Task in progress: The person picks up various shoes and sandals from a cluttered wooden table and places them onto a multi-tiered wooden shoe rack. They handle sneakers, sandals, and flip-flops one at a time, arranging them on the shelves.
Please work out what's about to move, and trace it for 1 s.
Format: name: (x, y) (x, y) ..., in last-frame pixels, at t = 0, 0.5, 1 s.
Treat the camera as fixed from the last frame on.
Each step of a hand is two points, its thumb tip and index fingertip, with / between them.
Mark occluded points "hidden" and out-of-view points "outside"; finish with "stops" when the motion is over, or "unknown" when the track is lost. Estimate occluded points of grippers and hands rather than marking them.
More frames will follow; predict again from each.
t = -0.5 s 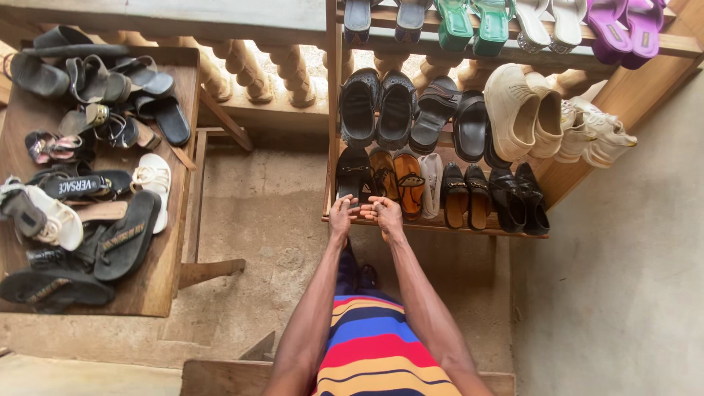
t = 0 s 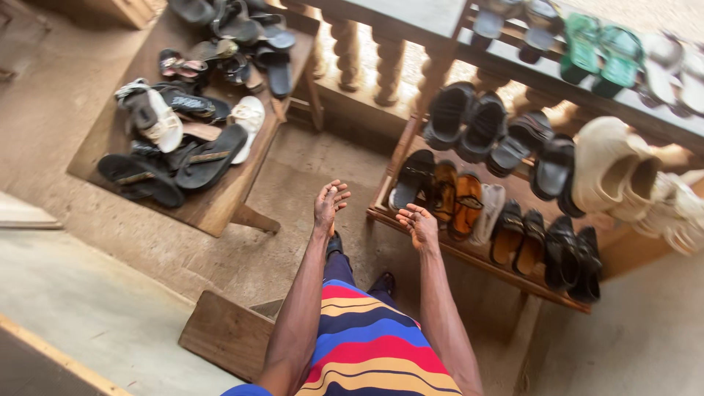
black flip-flop with gold-lettered strap: (140, 179) (140, 179) (163, 162)
left hand: (334, 189)/(339, 182) (252, 151)/(255, 145) (185, 174)/(180, 181)
right hand: (411, 214)/(408, 205) (327, 153)/(323, 149) (259, 140)/(241, 117)

